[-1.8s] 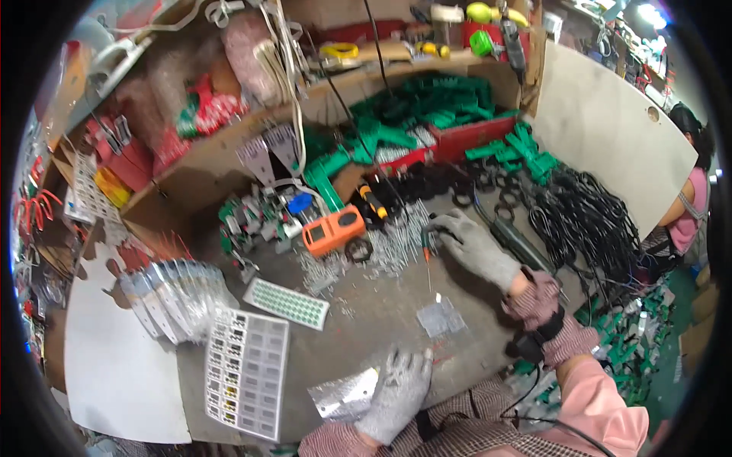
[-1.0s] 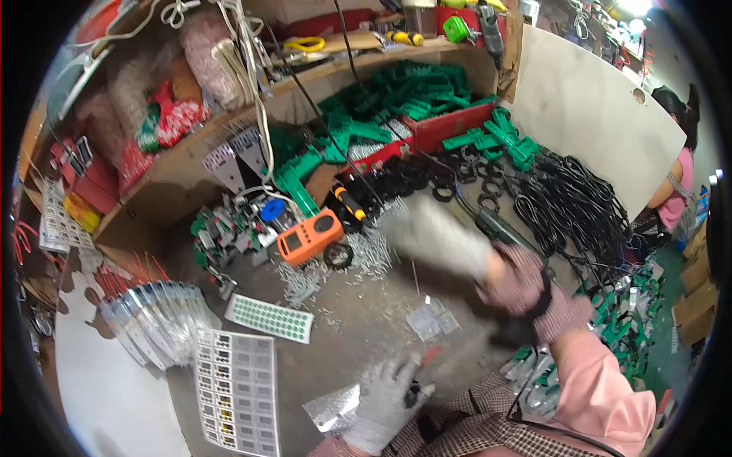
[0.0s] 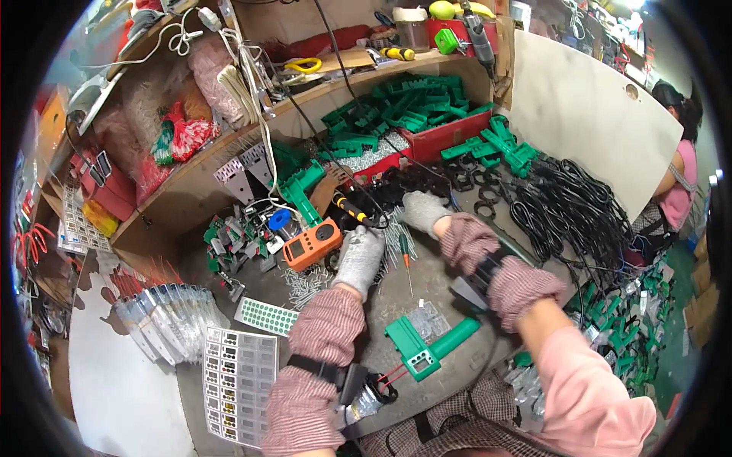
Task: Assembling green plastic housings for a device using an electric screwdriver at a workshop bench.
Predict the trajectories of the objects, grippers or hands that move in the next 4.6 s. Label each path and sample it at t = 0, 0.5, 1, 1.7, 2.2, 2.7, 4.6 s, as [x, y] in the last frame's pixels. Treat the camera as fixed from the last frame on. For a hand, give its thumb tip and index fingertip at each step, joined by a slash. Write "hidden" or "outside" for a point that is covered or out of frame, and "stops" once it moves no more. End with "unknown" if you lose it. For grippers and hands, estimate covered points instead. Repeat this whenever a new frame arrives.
green plastic housing: [423, 346] [423, 346] [423, 346] [434, 353] [436, 351] [429, 348] [405, 360]
bubble-wrapped heating plate with red wires: [358, 404] [358, 404] [358, 404] [358, 404] [358, 404] [358, 404] [315, 409]
left hand: [369, 245]/[373, 236] [390, 247]/[392, 236] [370, 318]/[373, 298] [442, 326]/[448, 311] [421, 358]/[431, 335] [422, 357]/[421, 318] [398, 402]/[373, 373]
right hand: [404, 215]/[409, 209] [420, 215]/[418, 192] [478, 293]/[475, 281] [465, 360]/[448, 355] [471, 357]/[448, 354] [461, 351]/[447, 338] [489, 265]/[496, 239]

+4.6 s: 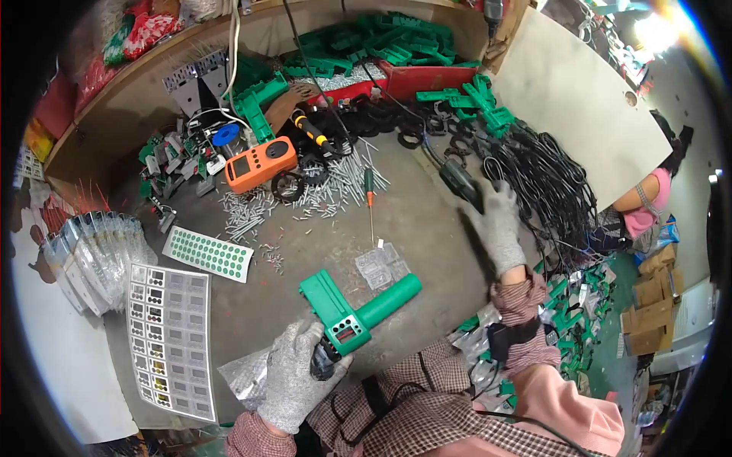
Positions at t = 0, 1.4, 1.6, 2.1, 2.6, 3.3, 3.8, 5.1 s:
dark green electric screwdriver: [471, 194] [436, 250] [430, 247] [426, 245] [422, 244] [449, 273] [445, 271] [443, 267]
black plastic ring: [326, 352] [330, 354] [329, 357] [331, 354] [330, 355] [321, 348] [325, 349] [314, 333]
left hand: [347, 362]/[318, 327] [348, 366]/[321, 331] [348, 369]/[320, 331] [349, 367]/[323, 326] [346, 366]/[320, 327] [342, 361]/[312, 324] [342, 361]/[315, 324] [330, 350]/[296, 280]
right hand: [450, 214]/[461, 188] [477, 214]/[454, 210] [478, 208]/[450, 205] [476, 204]/[448, 204] [471, 200]/[444, 197] [499, 243]/[475, 229] [500, 241]/[472, 230] [494, 240]/[468, 222]

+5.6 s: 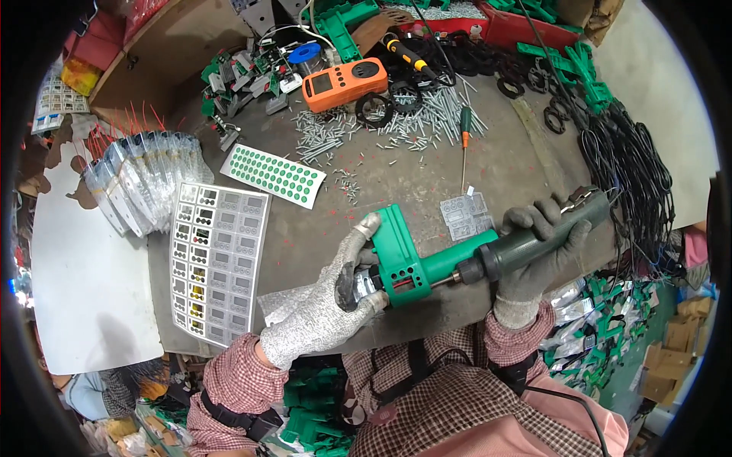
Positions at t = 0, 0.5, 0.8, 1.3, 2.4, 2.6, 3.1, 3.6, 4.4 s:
green plastic housing: [407, 258] [406, 257] [406, 257] [416, 246] [397, 256] [398, 261] [399, 263] [395, 260] [414, 271]
bubble-wrapped heating plate with red wires: [288, 305] [292, 315] [295, 316] [338, 303] [306, 306] [304, 309] [300, 315] [295, 310] [320, 287]
dark green electric screwdriver: [532, 239] [531, 238] [531, 240] [557, 160] [570, 191] stops
silver pneumatic screwdriver with orange hose: hidden hidden hidden hidden [559, 146] [529, 204] [515, 208] [523, 191] hidden
black plastic ring: [377, 280] [384, 294] [385, 289] [387, 281] [371, 287] [373, 293] [376, 294] [367, 294] [377, 272]
left hand: [388, 302]/[366, 221] [395, 311]/[373, 266] [395, 307]/[377, 266] [375, 260]/[346, 208] [379, 314]/[355, 258] [381, 320]/[362, 268] [382, 320]/[363, 271] [372, 307]/[366, 264] [253, 131]/[236, 112]
right hand: [590, 228]/[568, 194] [585, 225]/[567, 191] [588, 226]/[571, 207] [560, 184]/[569, 145] [585, 129]/[575, 103] [559, 189]/[548, 159] [546, 196]/[537, 165] [546, 169]/[533, 139] unknown

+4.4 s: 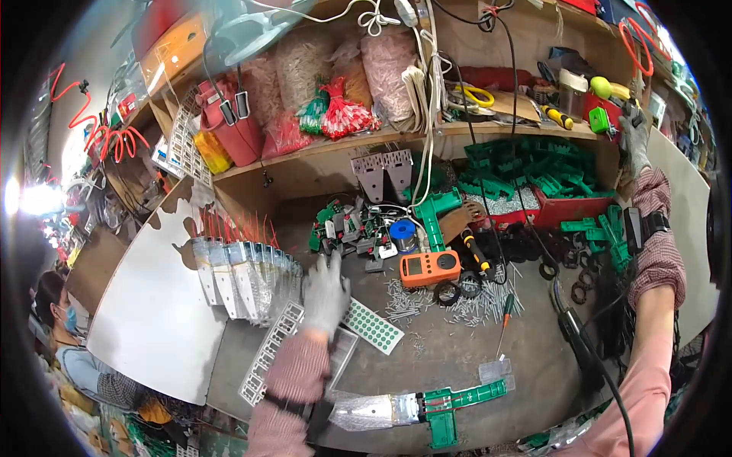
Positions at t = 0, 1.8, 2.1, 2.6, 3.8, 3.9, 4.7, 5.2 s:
green plastic housing: [448, 408] [453, 402] [452, 405] [444, 412] [440, 436] stops
bubble-wrapped heating plate with red wires: [372, 411] [337, 404] [332, 405] [343, 414] [370, 424] stops
black plastic ring: [420, 407] hidden hidden [411, 414] [413, 422] stops
left hand: [345, 287]/[334, 266] [440, 421]/[439, 409] [436, 427]/[444, 410] [416, 415]/[416, 380] [401, 435]/[400, 402] stops
right hand: [608, 114]/[617, 105] [484, 422]/[464, 405] [491, 424]/[480, 410] [480, 412]/[464, 397] [443, 417]/[437, 404] stops

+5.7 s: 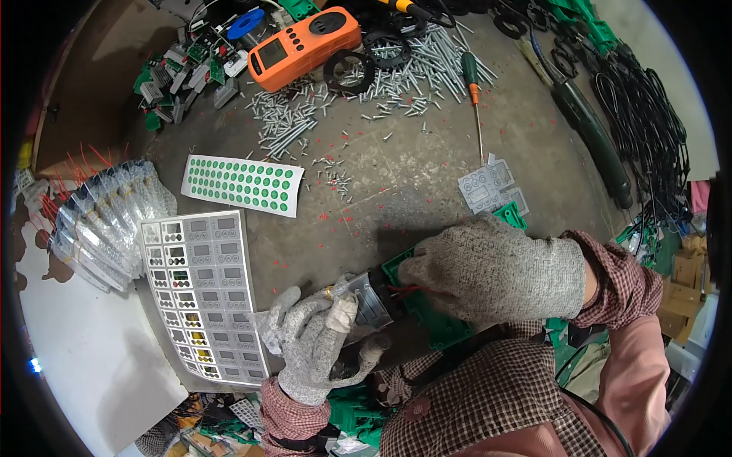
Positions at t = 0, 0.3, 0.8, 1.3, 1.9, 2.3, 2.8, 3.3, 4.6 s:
green plastic housing: [435, 308] [434, 310] [434, 310] [433, 310] [434, 310] [433, 312] [439, 319] [437, 328] [432, 301]
bubble-wrapped heating plate with red wires: [336, 310] [336, 310] [336, 310] [336, 310] [336, 310] [335, 312] [326, 316] [300, 336] [323, 319]
small circuit board with heat sink: hidden hidden hidden hidden hidden hidden hidden [488, 295] [443, 324]
left hand: [381, 336]/[353, 293] [379, 339]/[354, 297] [381, 337]/[353, 295] [382, 336]/[354, 295] [384, 338]/[355, 297] [384, 339]/[353, 299] [391, 337]/[347, 275] [443, 293]/[415, 221] [431, 354]/[404, 328]
right hand: [429, 297]/[414, 279] [429, 299]/[411, 282] [430, 302]/[409, 280] [428, 298]/[411, 280] [425, 293]/[414, 279] [427, 299]/[409, 283] [418, 286]/[392, 268] [430, 246]/[414, 181] [438, 282]/[421, 246]

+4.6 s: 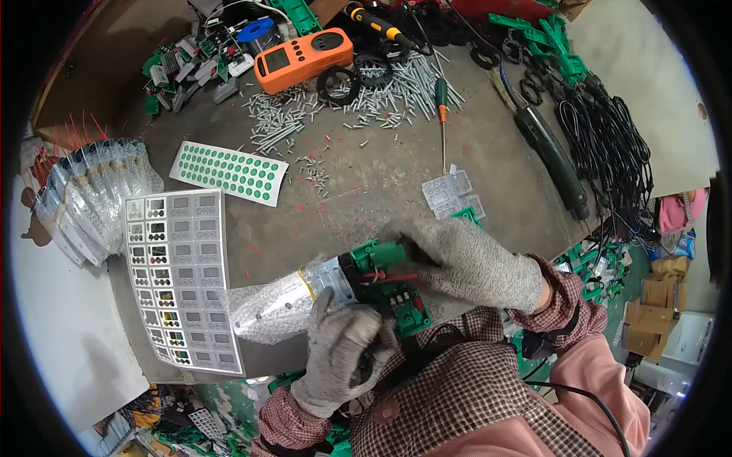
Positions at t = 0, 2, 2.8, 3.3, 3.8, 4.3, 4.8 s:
green plastic housing: [395, 280] [440, 272] [390, 266] [416, 272] [395, 286] stops
bubble-wrapped heating plate with red wires: [292, 303] [322, 317] [280, 329] [264, 323] stops
bundled black power cord: hidden [601, 131] [458, 90] [488, 111] [456, 109] [452, 105] [457, 103]
black plastic ring: [353, 275] hidden [342, 288] hidden hidden hidden hidden
small circuit board with heat sink: [405, 308] [420, 318] [383, 311] [397, 311] stops
left hand: [394, 345]/[368, 316] [427, 312]/[423, 231] [355, 325]/[320, 256] [375, 289]/[404, 236] [344, 249]/[291, 189] [348, 255]/[301, 193] [338, 251]/[281, 199]
right hand: [400, 271]/[386, 238] [577, 131]/[581, 120] [503, 159]/[491, 119] [493, 261]/[479, 243] [362, 229]/[352, 216] [360, 221]/[354, 203] [357, 249]/[354, 235]

